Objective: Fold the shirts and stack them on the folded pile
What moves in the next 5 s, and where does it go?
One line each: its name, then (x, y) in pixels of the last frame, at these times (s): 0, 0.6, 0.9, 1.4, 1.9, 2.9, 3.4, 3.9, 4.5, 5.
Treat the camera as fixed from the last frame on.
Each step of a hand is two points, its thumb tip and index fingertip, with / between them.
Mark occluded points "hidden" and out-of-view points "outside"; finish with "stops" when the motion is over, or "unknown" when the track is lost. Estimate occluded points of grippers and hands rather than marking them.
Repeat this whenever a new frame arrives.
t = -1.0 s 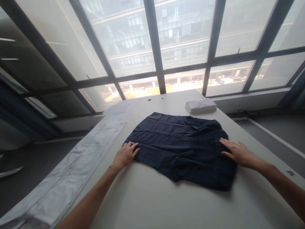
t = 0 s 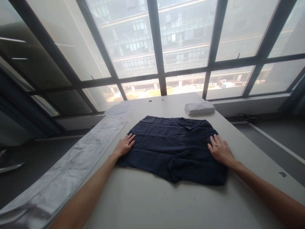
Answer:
navy blue shirt: (173, 146) (165, 145) (165, 146) (165, 147) (164, 148) (166, 146) (165, 146) (164, 142) (165, 139) (165, 137)
left hand: (134, 141)/(135, 136) (126, 149)/(126, 143) (126, 148)/(125, 143) (117, 173)/(120, 163) (113, 177)/(117, 171) (110, 176)/(111, 174) (110, 173)/(110, 173) (108, 163)/(109, 163) (116, 141)/(117, 141) (124, 142)/(124, 138)
right hand: (210, 145)/(211, 138) (201, 138)/(200, 131) (201, 137)/(200, 132) (201, 155)/(197, 156) (200, 166)/(200, 166) (206, 174)/(207, 171) (210, 170)/(208, 171) (207, 157)/(206, 158) (200, 139)/(198, 136) (197, 139)/(195, 138)

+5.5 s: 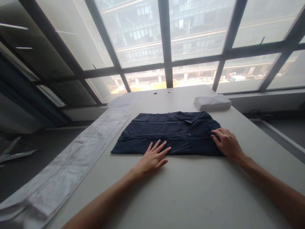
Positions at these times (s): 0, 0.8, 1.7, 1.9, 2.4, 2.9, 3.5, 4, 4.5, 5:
left hand: (168, 162)/(172, 148) (185, 150)/(188, 139) (166, 148)/(167, 137) (142, 143)/(143, 134) (138, 139)/(138, 130) (154, 149)/(156, 139) (135, 140)/(134, 133) (144, 145)/(145, 135) unknown
right hand: (213, 135)/(211, 133) (195, 160)/(187, 153) (214, 133)/(206, 132) (214, 133)/(206, 132) (214, 132)/(206, 131) (202, 146)/(196, 138) unknown

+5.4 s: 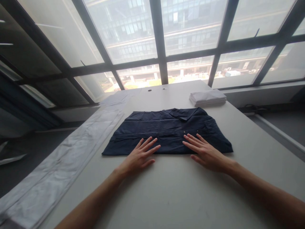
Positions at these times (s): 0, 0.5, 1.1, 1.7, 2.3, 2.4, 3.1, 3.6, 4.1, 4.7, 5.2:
left hand: (154, 159)/(160, 146) (149, 157)/(153, 144) (138, 147)/(140, 135) (145, 154)/(150, 142) stops

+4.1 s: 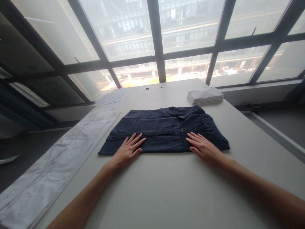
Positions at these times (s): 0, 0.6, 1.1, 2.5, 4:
navy blue shirt: (164, 130) (164, 130) (164, 130) (165, 133) (169, 142)

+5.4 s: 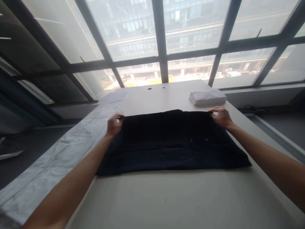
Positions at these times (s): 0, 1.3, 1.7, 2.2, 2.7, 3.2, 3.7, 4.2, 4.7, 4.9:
navy blue shirt: (171, 142) (169, 151) (166, 151) (172, 149) stops
left hand: (125, 118)/(125, 117) (176, 133)/(177, 125) unknown
right hand: (211, 113)/(207, 112) (176, 126)/(177, 120) (201, 123)/(201, 118) (202, 115)/(203, 110) (193, 124)/(195, 118) (193, 124)/(195, 119) unknown

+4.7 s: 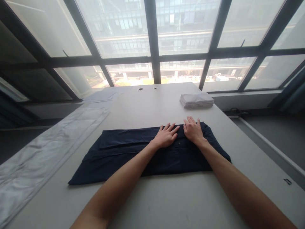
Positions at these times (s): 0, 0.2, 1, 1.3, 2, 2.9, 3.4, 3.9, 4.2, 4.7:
right hand: (184, 125)/(183, 120) (177, 129)/(176, 122) (205, 117)/(196, 113) (208, 118)/(198, 115) (207, 118)/(200, 116) (199, 115)/(189, 114) (213, 118)/(204, 115) stops

